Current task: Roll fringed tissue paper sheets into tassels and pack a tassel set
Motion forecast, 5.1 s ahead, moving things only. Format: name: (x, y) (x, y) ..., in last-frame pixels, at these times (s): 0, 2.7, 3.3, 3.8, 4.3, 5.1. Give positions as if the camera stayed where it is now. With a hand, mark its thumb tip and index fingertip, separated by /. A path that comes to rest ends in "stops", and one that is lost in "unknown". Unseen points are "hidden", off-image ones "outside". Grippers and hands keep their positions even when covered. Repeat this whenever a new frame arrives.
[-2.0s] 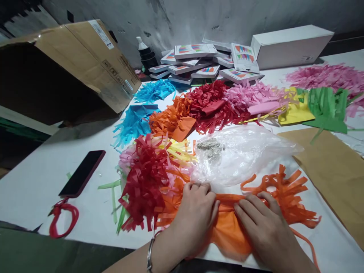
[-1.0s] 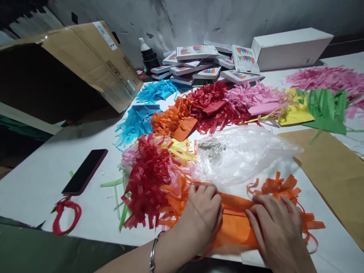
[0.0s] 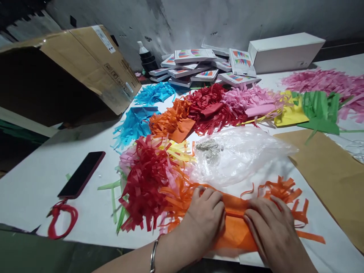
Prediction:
orange fringed tissue tassel: (234, 205) hidden (239, 194) (238, 195) (236, 196) (240, 193)
left hand: (224, 208)/(223, 213) (228, 180)/(233, 168) (227, 158)/(236, 160) (243, 156)/(243, 159) (238, 155)/(241, 158) (245, 163)/(248, 164)

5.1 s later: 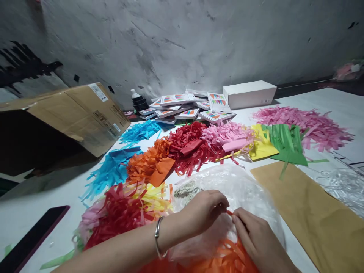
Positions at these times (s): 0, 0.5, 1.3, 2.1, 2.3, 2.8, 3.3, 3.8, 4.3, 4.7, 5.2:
orange fringed tissue tassel: (229, 250) (220, 263) outside outside outside (119, 220) (112, 215) stops
left hand: (224, 211)/(228, 211) (223, 249)/(222, 241) outside outside outside outside outside outside outside outside outside
right hand: (234, 218)/(234, 232) (228, 246)/(239, 271) outside outside outside outside unknown

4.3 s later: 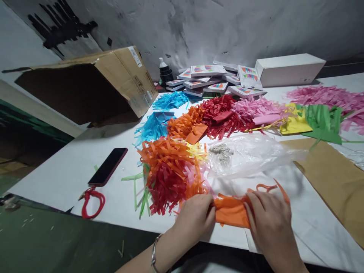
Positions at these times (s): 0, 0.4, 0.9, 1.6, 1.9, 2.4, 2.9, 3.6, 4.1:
orange fringed tissue sheet: (230, 212) (223, 209) (231, 212) (228, 217) (225, 215) (225, 217) (230, 219) stops
left hand: (210, 208)/(211, 214) (209, 201)/(212, 198) (221, 221)/(228, 225) (213, 211)/(213, 218) (214, 211)/(213, 216) (223, 220)/(222, 223) (220, 221)/(224, 223) (220, 220)/(220, 227) (221, 222)/(225, 224)
right hand: (247, 206)/(244, 200) (242, 219)/(233, 223) (248, 230)/(236, 217) (244, 210)/(245, 219) (239, 220)/(234, 219) (233, 220)/(229, 224) (246, 231)/(236, 223) (246, 225)/(239, 225) (243, 218)/(237, 219)

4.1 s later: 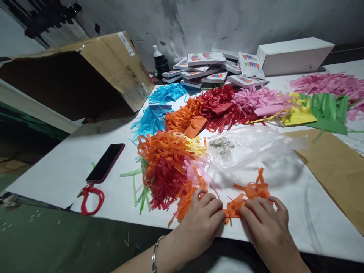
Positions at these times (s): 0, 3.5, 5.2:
orange fringed tissue sheet: (230, 212) (238, 184) (249, 197)
left hand: (222, 215)/(226, 217) (239, 184)/(234, 175) (273, 184)/(262, 183)
right hand: (244, 211)/(239, 212) (237, 155)/(244, 166) unknown

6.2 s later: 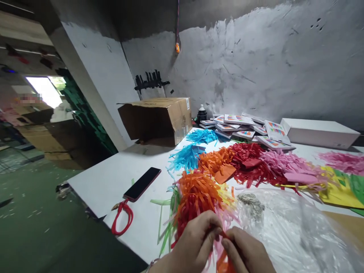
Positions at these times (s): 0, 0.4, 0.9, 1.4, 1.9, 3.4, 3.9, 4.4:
orange fringed tissue sheet: (224, 254) (196, 210) stops
stack of blue fringed tissue sheets: (187, 157) (192, 157) (198, 156) (220, 205) (250, 259) outside outside outside
left hand: (216, 227)/(219, 234) (189, 148)/(191, 146) (204, 145)/(204, 143) (210, 179)/(213, 185) (237, 230)/(243, 234) (274, 265)/outside (275, 272)/outside outside/(282, 262)
right hand: (221, 237)/(217, 235) (238, 215)/(235, 200) (203, 148)/(204, 142) (256, 158)/(244, 159) (246, 193)/(248, 189) outside outside outside

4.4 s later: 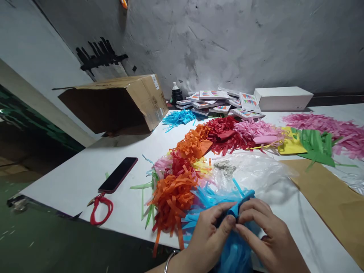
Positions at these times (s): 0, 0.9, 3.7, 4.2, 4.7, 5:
stack of blue fringed tissue sheets: (229, 226) (232, 235) (175, 132) stops
single blue fringed tissue sheet: hidden hidden (251, 213) (274, 238) (285, 244) (284, 241)
left hand: (234, 216)/(239, 204) (231, 215)/(238, 214) (255, 235)/(263, 227) (280, 231)/(264, 217) (300, 232)/(269, 227) (303, 252)/(297, 252)
right hand: (237, 221)/(242, 229) (245, 214)/(234, 210) (279, 233)/(261, 218) unknown

